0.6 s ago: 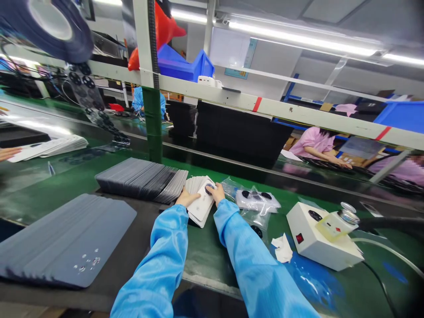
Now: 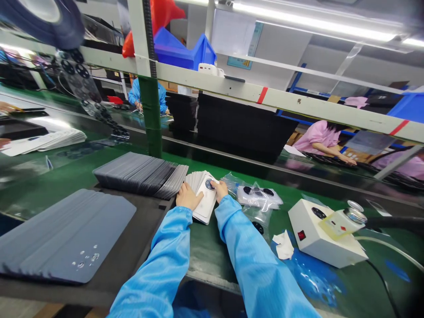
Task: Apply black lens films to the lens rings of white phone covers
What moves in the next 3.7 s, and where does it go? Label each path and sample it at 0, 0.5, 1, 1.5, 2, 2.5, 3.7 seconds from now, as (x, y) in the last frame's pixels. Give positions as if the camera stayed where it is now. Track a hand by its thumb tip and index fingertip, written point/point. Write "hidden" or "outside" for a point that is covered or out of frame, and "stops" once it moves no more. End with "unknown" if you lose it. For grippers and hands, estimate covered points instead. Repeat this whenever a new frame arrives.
white phone cover: hidden hidden (212, 185) (261, 288) (266, 285) (293, 312) (300, 306)
blue protective film: hidden hidden (219, 178) (255, 255) (266, 259) (297, 289) (304, 292)
left hand: (198, 190)/(193, 184) (209, 198)/(206, 190) (209, 190)/(204, 184) (259, 274)/(248, 253) (265, 261)/(253, 237) (293, 293)/(285, 260) (304, 302)/(295, 268)
right hand: (210, 180)/(212, 179) (214, 186)/(217, 184) (243, 251)/(238, 240) (268, 270)/(263, 261) (272, 273)/(273, 251) (308, 288)/(306, 280) (312, 288)/(312, 289)

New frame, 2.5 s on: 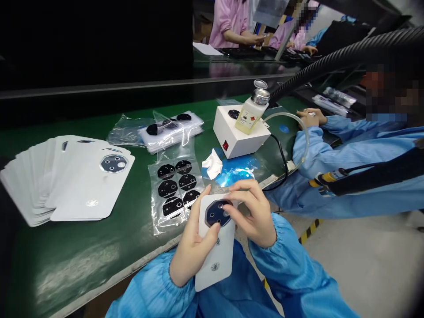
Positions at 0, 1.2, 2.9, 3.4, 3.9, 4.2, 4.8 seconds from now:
white phone cover: (215, 240) (223, 224) (268, 236) (316, 216) (273, 245) (188, 236) (158, 234)
blue protective film: (218, 213) (227, 205) hidden hidden hidden hidden hidden
left hand: (217, 217)/(208, 188) (228, 212)/(220, 186) (283, 218)/(255, 182) (333, 209)/(309, 172) (290, 233)/(272, 194) (193, 214)/(163, 191) (164, 212)/(135, 191)
right hand: (226, 206)/(223, 201) (233, 197)/(232, 199) (246, 171)/(247, 169) unknown

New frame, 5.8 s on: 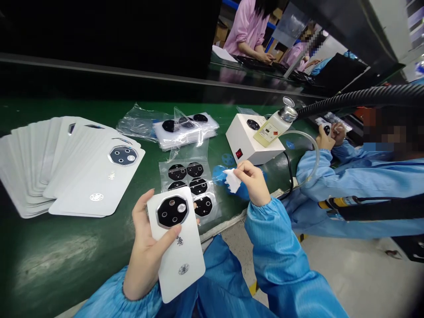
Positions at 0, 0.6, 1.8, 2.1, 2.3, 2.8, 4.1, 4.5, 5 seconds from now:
white phone cover: (177, 243) (181, 244) (194, 252) (194, 250) (191, 251) (179, 245) (189, 229) (192, 231) (218, 234)
white wiping cloth: (232, 180) (234, 188) hidden hidden hidden (236, 189) (237, 187) (237, 183) (233, 195)
left hand: (185, 220)/(151, 191) (189, 218)/(156, 189) (202, 231)/(163, 187) (202, 234)/(168, 191) (200, 233)/(167, 192) (192, 225)/(144, 187) (196, 206)/(162, 175) (200, 206)/(170, 176) (225, 225)/(228, 205)
right hand: (235, 170)/(241, 178) (238, 172)/(235, 175) (235, 183)/(233, 184) (232, 184)/(232, 185) (231, 186)/(230, 184) (236, 192)/(234, 187) (243, 178)/(243, 173) (247, 179)/(248, 181) (239, 192)/(239, 193)

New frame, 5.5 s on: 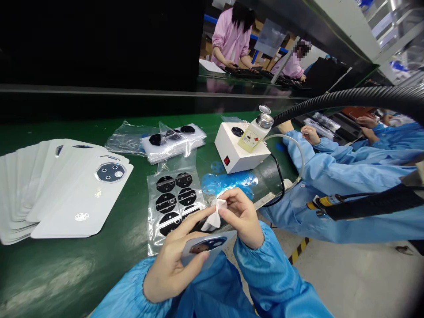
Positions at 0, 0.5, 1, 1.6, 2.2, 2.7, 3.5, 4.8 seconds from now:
white phone cover: (207, 250) (202, 250) (217, 243) (211, 245) (213, 240) (211, 243) (223, 204) (226, 204)
white wiping cloth: (215, 216) (217, 206) (220, 211) (219, 213) (220, 200) (219, 200) (235, 195) (237, 194)
left hand: (206, 248)/(219, 245) (203, 246)/(218, 232) (216, 243)/(227, 232) (212, 240)/(223, 224) (214, 240)/(219, 245) (211, 241)/(221, 240) (226, 186)/(226, 184) (228, 190)/(231, 193)
right hand: (219, 209)/(221, 202) (225, 193)/(226, 190) (222, 203)/(220, 198) (226, 206)/(226, 207) (222, 202)/(220, 204) (219, 202)/(215, 196) (235, 189)/(235, 191) (237, 191)/(238, 196)

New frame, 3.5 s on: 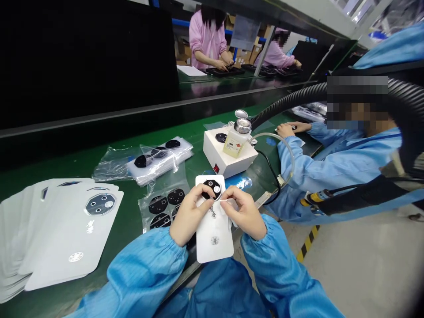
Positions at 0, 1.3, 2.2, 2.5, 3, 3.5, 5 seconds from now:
white phone cover: (213, 219) (213, 221) (208, 228) (208, 224) (208, 225) (206, 221) (161, 243)
white wiping cloth: (224, 207) (222, 209) (215, 205) (221, 206) (214, 202) (219, 204) (257, 117)
left hand: (214, 199)/(214, 197) (214, 205)/(217, 208) (213, 199)/(211, 207) (212, 200)/(212, 205) (209, 196)/(209, 202) (208, 196)/(210, 200) (154, 221)/(137, 196)
right hand: (223, 201)/(224, 203) (223, 205)/(223, 211) (220, 209)/(214, 215) (217, 204)/(217, 204) (217, 204)/(211, 210) (215, 201)/(214, 200) (257, 115)/(252, 113)

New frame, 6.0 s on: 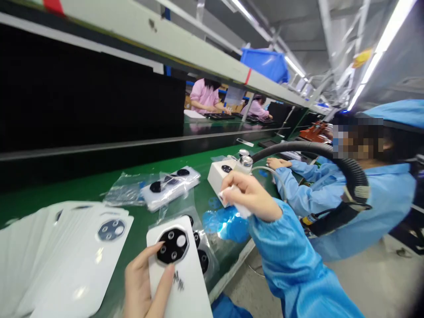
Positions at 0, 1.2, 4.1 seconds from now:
white wiping cloth: (235, 201) (175, 259) (246, 152)
left hand: (173, 253)/(159, 239) (173, 257)/(175, 263) (175, 254)/(171, 243)
right hand: (222, 190)/(224, 191) (181, 257)/(172, 273) (250, 152)/(249, 153)

